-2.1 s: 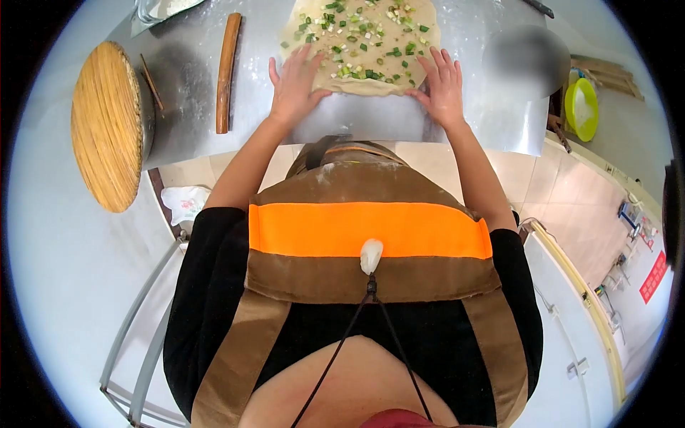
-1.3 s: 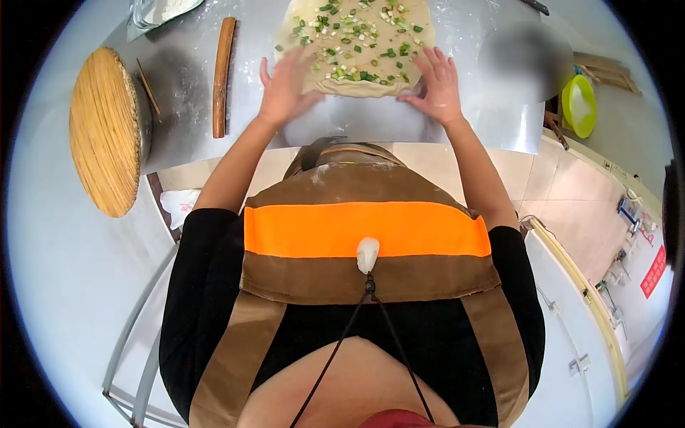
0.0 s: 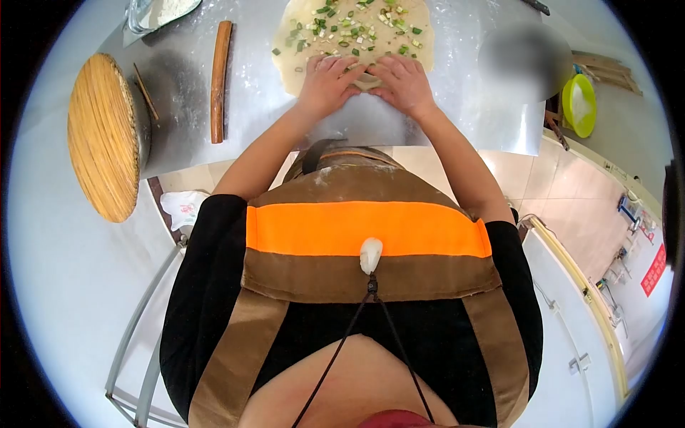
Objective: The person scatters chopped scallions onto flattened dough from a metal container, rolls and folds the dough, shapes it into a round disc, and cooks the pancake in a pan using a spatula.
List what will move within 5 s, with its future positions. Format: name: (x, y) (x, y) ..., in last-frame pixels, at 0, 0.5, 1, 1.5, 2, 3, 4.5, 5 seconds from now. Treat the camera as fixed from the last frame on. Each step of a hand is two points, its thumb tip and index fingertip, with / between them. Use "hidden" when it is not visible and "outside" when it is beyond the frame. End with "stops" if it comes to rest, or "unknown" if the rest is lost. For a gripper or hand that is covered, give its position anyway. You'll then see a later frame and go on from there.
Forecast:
scallion-topped dough: (355, 43) (354, 43) (356, 42) (357, 41) (357, 36) (358, 30) (350, 30) (348, 29)
left hand: (359, 91)/(364, 64) (343, 95)/(343, 87) (346, 89)/(347, 77) (353, 84)/(356, 74) (354, 66)/(352, 56) (335, 70)/(349, 58) (306, 77)/(311, 64) (298, 69)/(301, 60)
right hand: (374, 92)/(371, 62) (385, 94)/(384, 88) (395, 89)/(384, 75) (397, 86)/(388, 75) (403, 76)/(398, 67) (419, 75)/(405, 62) (339, 66)/(326, 58) (341, 59)/(329, 50)

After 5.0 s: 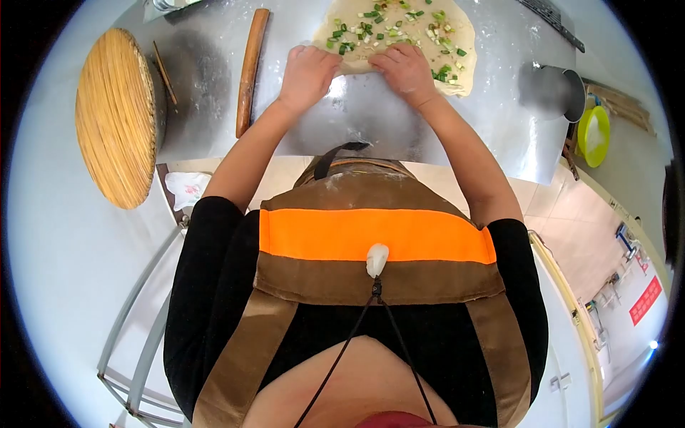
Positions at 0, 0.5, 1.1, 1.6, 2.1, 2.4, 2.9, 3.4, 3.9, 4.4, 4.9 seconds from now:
scallion-topped dough: (394, 39) (400, 34) (399, 40) (396, 39) (402, 35) (402, 35) (400, 35) (400, 36) (402, 35) (406, 35) (408, 34)
left hand: (338, 74)/(343, 65) (332, 68)/(339, 58) (318, 66)/(327, 58) (303, 70)/(294, 61) (316, 62)/(317, 54) (322, 56)/(305, 58) (322, 53)/(312, 53) (325, 50)/(315, 48) (333, 51)/(325, 47) (334, 45)/(331, 41) (378, 71)/(386, 61)
right hand: (383, 70)/(372, 58) (383, 73)/(374, 55) (453, 93)/(457, 84) (460, 108)/(467, 105) (467, 97)/(468, 90) (461, 93)/(472, 95) (459, 87)/(471, 89) (456, 83)/(470, 85) (456, 85)/(477, 86) (456, 81)/(471, 78) (479, 89)/(483, 79)

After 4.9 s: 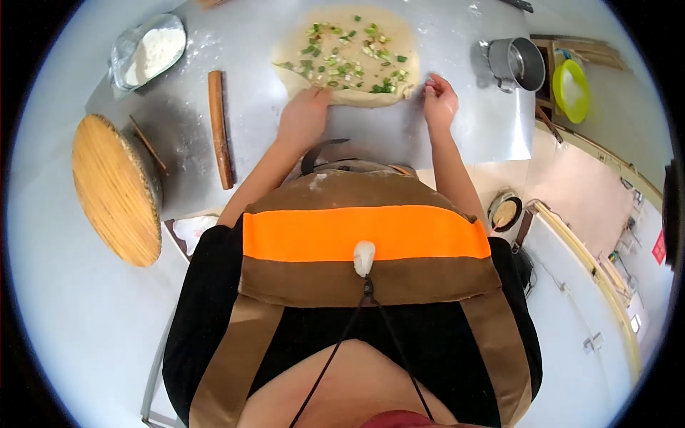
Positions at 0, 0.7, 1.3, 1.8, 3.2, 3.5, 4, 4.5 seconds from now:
left hand: (323, 106)/(329, 94) (398, 57)/(420, 54) (417, 61)/(420, 62) (413, 63)/(416, 61) (377, 54)/(391, 56) (368, 59)/(382, 63) (409, 31)/(415, 33) (389, 31)/(394, 31)
right hand: (429, 88)/(432, 77) (421, 86)/(424, 73) (398, 91)/(406, 91) (405, 80)/(416, 78) (398, 82)/(408, 71) (383, 84)/(382, 73) (413, 48)/(418, 41) (401, 49)/(406, 42)

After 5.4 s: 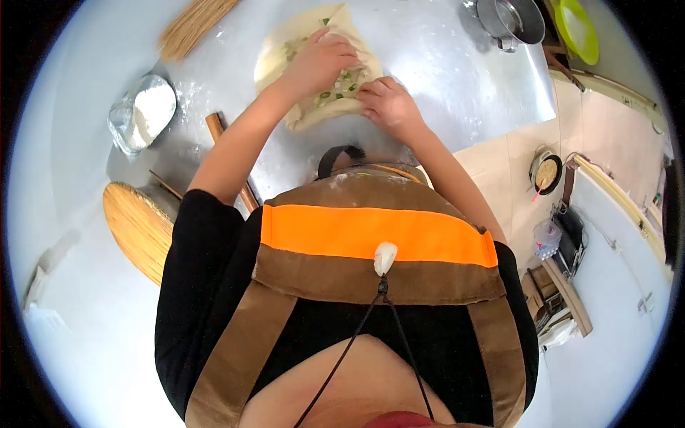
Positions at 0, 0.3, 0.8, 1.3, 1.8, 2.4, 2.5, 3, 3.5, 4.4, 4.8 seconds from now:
scallion-topped dough: (319, 68) (312, 71) (311, 77) (317, 72) (315, 67) (316, 73) (318, 72) (318, 70) (316, 67) (312, 59) (307, 56)
left hand: (336, 65)/(358, 60) (263, 114)/(259, 110) (272, 102)/(265, 105) (274, 88)/(272, 87) (266, 80)/(261, 83) (311, 130)/(302, 116) (326, 137)/(316, 122) (317, 112)/(308, 104) (315, 114)/(307, 103) (298, 95)/(288, 86) (301, 97)/(295, 84)
right hand: (368, 110)/(359, 95) (376, 112)/(360, 94) (291, 137)/(283, 133) (299, 125)/(292, 113) (313, 122)/(302, 117) (374, 113)/(361, 98) (382, 115)/(368, 101) (368, 90)/(364, 79) (378, 87)/(364, 77) (367, 56)/(365, 45) (364, 66)/(351, 52)

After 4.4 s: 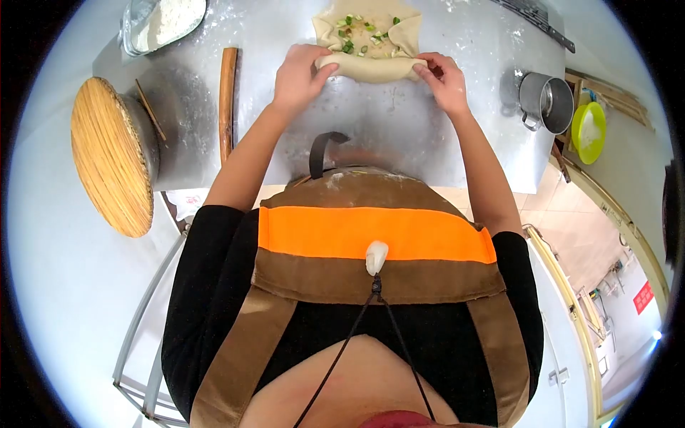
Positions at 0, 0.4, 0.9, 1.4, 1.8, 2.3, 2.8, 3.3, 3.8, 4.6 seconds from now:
scallion-topped dough: (367, 45) (368, 41) (368, 37) (368, 35) (367, 30) (366, 30) (369, 31) (367, 32) (367, 31) (367, 25)
left hand: (336, 71)/(330, 57) (339, 74)/(342, 60) (333, 49)/(331, 37) (341, 57)/(339, 39) (337, 56)/(334, 31) (334, 52)/(328, 33) (322, 25)/(313, 24) (339, 22)/(333, 21) (339, 28)/(331, 13) (334, 24)/(326, 19)
right hand: (416, 70)/(419, 59) (412, 78)/(410, 61) (416, 53)/(415, 43) (409, 61)/(411, 41) (416, 47)/(419, 32) (413, 51)/(416, 34) (411, 23)/(418, 20) (394, 24)/(403, 21) (393, 30)/(392, 26) (404, 21)/(412, 16)

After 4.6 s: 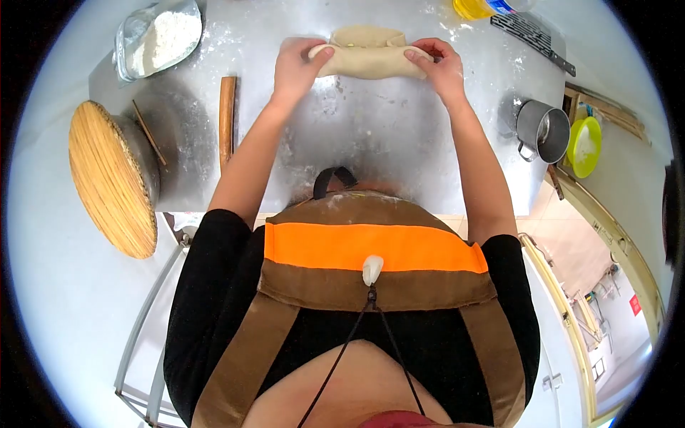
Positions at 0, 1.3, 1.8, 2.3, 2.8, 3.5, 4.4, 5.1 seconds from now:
scallion-topped dough: (369, 57) (369, 53) (370, 54) (370, 57) (370, 57) (371, 65) (375, 78) (376, 106)
left hand: (336, 56)/(327, 49) (317, 38)/(308, 27) (349, 35)/(342, 30) (352, 33)/(356, 35) (354, 36)/(353, 37) (358, 89)/(363, 50) (357, 89)/(361, 58) (357, 134)/(364, 102)
right hand: (407, 53)/(415, 46) (427, 44)/(434, 30) (389, 38)/(395, 33) (393, 37)/(389, 35) (390, 32)/(387, 34) (391, 87)/(384, 56) (392, 91)/(392, 62) (395, 131)/(390, 104)

